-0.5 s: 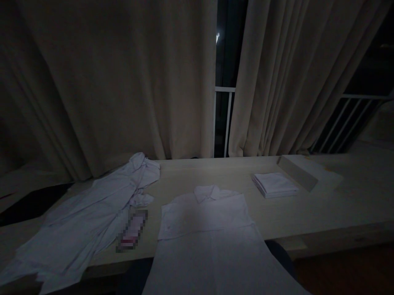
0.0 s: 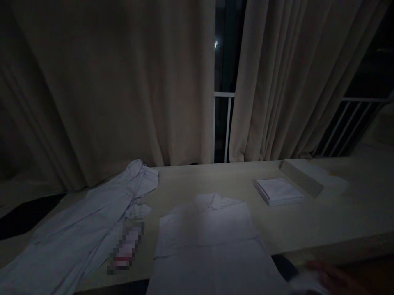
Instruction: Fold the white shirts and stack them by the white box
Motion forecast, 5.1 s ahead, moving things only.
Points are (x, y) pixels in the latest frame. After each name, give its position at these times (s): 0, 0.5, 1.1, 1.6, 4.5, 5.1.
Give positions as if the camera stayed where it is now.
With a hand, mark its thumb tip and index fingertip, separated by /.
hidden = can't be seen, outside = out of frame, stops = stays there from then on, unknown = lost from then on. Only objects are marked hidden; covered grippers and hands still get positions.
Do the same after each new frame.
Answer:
white collared shirt: hidden (208, 223) (208, 216) (207, 221) (205, 233) (205, 235)

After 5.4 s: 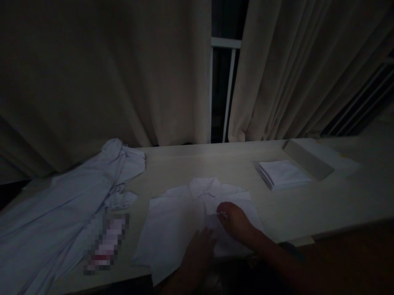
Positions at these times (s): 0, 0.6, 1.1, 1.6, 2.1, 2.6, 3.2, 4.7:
white collared shirt: (196, 223) (199, 224) (202, 221) (200, 223) (200, 216) (200, 216) (205, 218) (207, 215)
left hand: (210, 250)/(217, 240) (146, 283)/(161, 268) (150, 252)/(155, 239) (157, 187)/(154, 191) (160, 192)/(154, 190) (147, 242)/(140, 245) (150, 249)/(145, 247) (196, 244)/(187, 225)
right hand: (220, 217)/(218, 216) (267, 252)/(255, 234) (263, 238)/(258, 232) (246, 175)/(245, 175) (244, 185)/(247, 184) (256, 216)/(258, 222) (259, 219)/(259, 212) (251, 225)/(252, 209)

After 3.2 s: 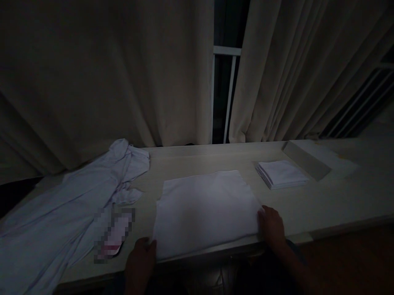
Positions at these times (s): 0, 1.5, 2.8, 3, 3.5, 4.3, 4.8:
left hand: (156, 240)/(151, 239) (198, 238)/(190, 220) (190, 233)/(186, 216) (190, 233)/(186, 216) (223, 213)/(221, 200) (205, 198)/(200, 187) (174, 202)/(167, 194)
right hand: (257, 214)/(258, 208) (250, 220)/(251, 206) (250, 219)/(250, 206) (250, 217)/(252, 205) (222, 217)/(220, 204) stops

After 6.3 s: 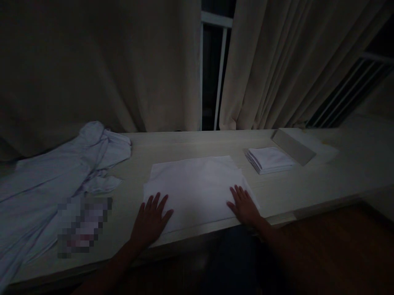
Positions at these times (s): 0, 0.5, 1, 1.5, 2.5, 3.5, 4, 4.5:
white collared shirt: (196, 193) (196, 193) (196, 193) (196, 193) (196, 193) (197, 204) (188, 192) (193, 204)
left hand: (171, 213)/(168, 197) (197, 215)/(196, 199) (241, 224)/(246, 209) (241, 224)/(245, 209) (228, 230)/(229, 207) (124, 252)/(138, 238) (101, 158)/(96, 151) (150, 178)/(142, 174)

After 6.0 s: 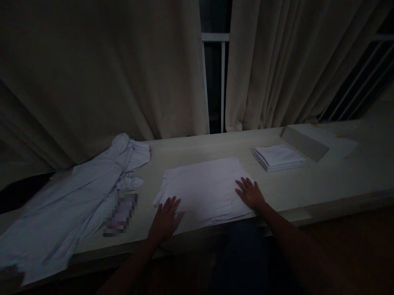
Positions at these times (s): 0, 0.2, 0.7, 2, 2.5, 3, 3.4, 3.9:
left hand: (182, 214)/(180, 201) (182, 215)/(180, 201) (183, 201)/(181, 194) (205, 198)/(205, 191) (190, 191)/(187, 183) (176, 186)/(170, 184) stops
right hand: (237, 191)/(237, 181) (237, 191)/(237, 181) (237, 191)/(237, 182) (214, 185)/(213, 182) (212, 181)/(212, 178) stops

